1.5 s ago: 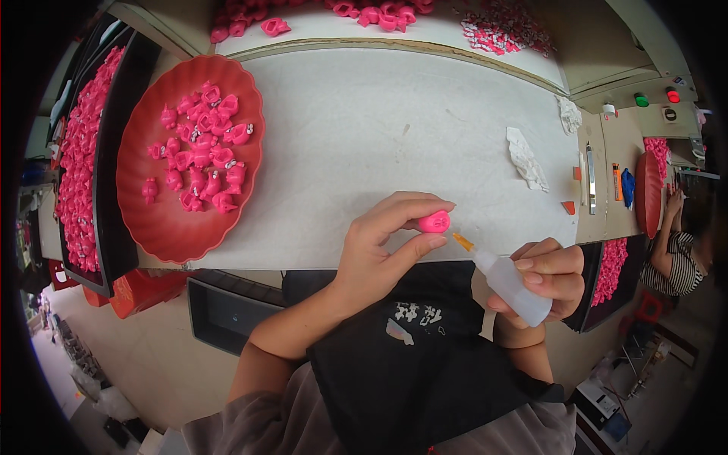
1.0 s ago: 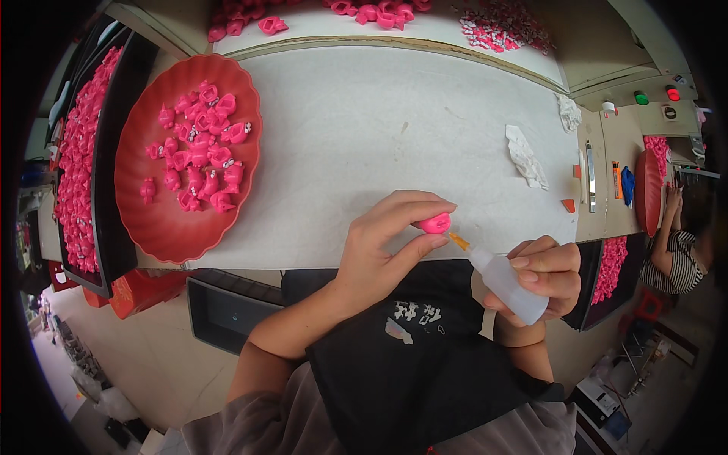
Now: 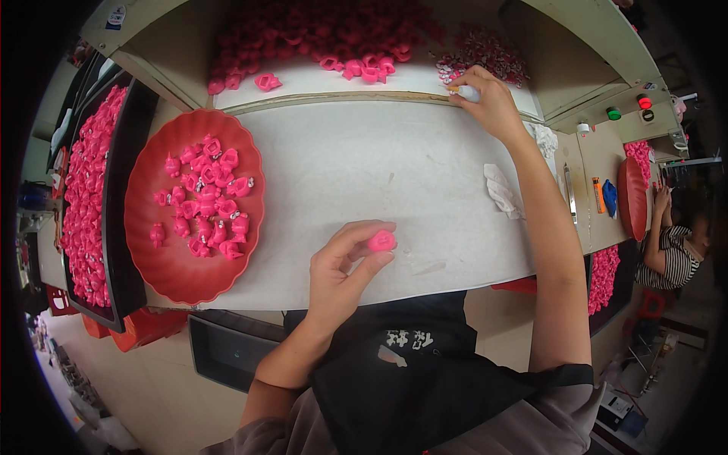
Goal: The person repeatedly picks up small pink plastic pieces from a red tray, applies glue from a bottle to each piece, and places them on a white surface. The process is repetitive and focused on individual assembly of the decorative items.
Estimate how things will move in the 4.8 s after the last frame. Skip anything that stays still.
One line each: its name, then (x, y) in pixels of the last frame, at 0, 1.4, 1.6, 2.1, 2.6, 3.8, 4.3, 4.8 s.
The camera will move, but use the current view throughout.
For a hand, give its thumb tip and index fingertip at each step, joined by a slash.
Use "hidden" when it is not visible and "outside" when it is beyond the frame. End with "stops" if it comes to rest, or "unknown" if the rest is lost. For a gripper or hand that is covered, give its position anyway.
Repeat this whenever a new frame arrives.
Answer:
glue bottle with orange nozzle: (468, 93) (471, 300) (471, 300) (466, 299) (461, 303) (531, 156) (514, 89) (540, 170)
pink plastic toy shell: (382, 241) (431, 284) (431, 286) (426, 287) (422, 288) hidden hidden hidden
handful of small pink-and-white inserts: hidden hidden hidden hidden hidden (481, 80) (473, 81) (439, 117)
left hand: (388, 257)/(388, 230) (433, 292)/(440, 274) (433, 292)/(444, 276) (427, 292)/(437, 280) (422, 295)/(430, 285) (395, 109)/(395, 84) (476, 82)/(467, 62) (436, 124)/(430, 114)
right hand: (453, 97)/(454, 84) (435, 293)/(429, 268) (434, 295)/(428, 269) (429, 298)/(422, 273) (423, 300)/(415, 276) (507, 155)/(505, 139) (495, 91)/(494, 79) (516, 164)/(514, 148)

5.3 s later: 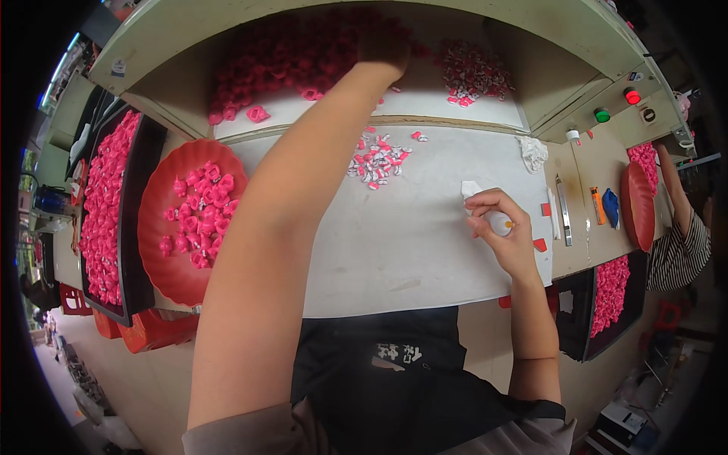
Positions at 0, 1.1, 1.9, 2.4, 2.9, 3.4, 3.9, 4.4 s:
glue bottle with orange nozzle: (500, 223) (439, 78) (393, 91) (433, 83) (456, 234) (482, 300) (455, 317) (458, 321)
pink plastic toy shell: hidden hidden hidden (377, 106) (370, 217) (390, 268) (390, 274) (393, 275)
left hand: (399, 46)/(400, 38) (407, 146)/(411, 137) (385, 128)/(392, 120) (376, 114)/(377, 102) (357, 214)/(372, 194) (393, 283)/(399, 255) (397, 290)/(399, 260) (394, 287)/(399, 261)
right hand: (469, 222)/(469, 206) (424, 87)/(421, 78) (391, 104)/(389, 93) (410, 86)/(412, 75) (443, 245)/(449, 217) (455, 326)/(496, 288) (420, 336)/(462, 310) (422, 346)/(465, 314)

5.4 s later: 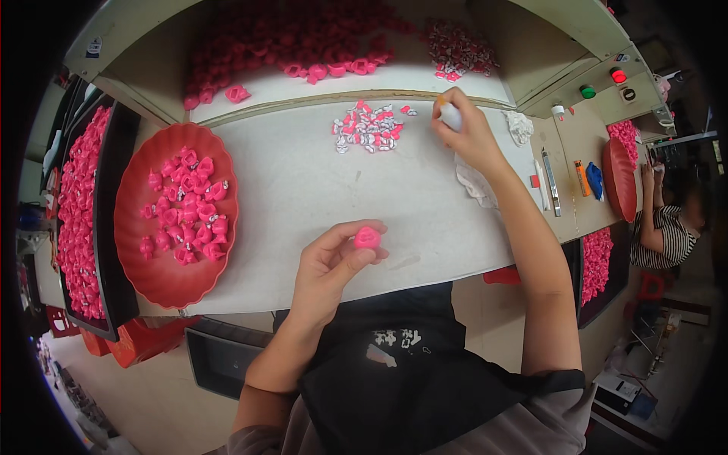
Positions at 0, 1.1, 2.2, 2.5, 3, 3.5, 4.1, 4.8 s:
glue bottle with orange nozzle: (450, 115) (442, 250) (439, 281) (440, 285) (438, 291) (438, 284) (455, 253) (460, 238)
pink plastic toy shell: (366, 239) (388, 251) (399, 271) (400, 274) (398, 276) (398, 274) (289, 250) (410, 232)
small pink-and-white insert: hidden (396, 246) hidden hidden hidden hidden hidden (415, 242)
left hand: (371, 253)/(375, 228) (397, 263)/(397, 238) (403, 277)/(415, 265) (402, 281)/(414, 267) (400, 282)/(412, 269) (399, 281)/(408, 268) (291, 254)/(281, 233) (406, 244)/(416, 223)
right hand: (432, 128)/(433, 111) (403, 250)/(400, 239) (405, 282)/(394, 258) (405, 285)/(394, 262) (401, 289)/(392, 266) (399, 283)/(390, 263) (418, 247)/(422, 223) (416, 257)/(424, 218)

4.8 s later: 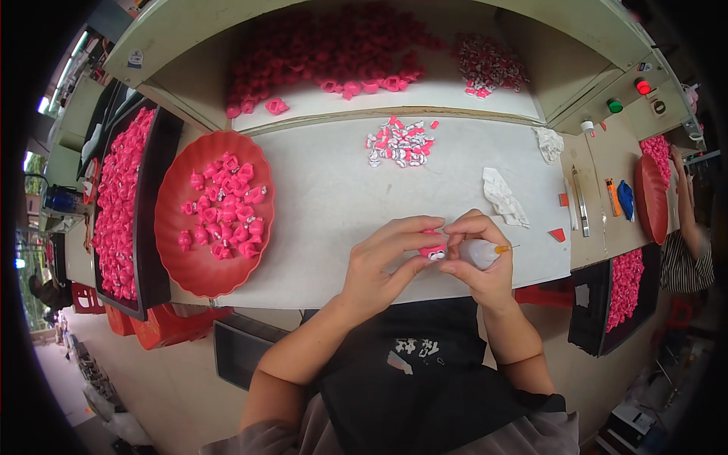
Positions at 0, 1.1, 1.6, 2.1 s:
glue bottle with orange nozzle: (479, 254) (492, 247) (476, 240) (502, 265)
pink plastic toy shell: hidden hidden (362, 184) (391, 250)
left hand: (427, 256)/(437, 236) (396, 94)/(378, 76) (359, 192)/(364, 167) (396, 263)/(403, 236)
right hand: (436, 269)/(445, 232) (460, 257)/(474, 213) (465, 255)/(466, 216) (488, 286)/(518, 247)

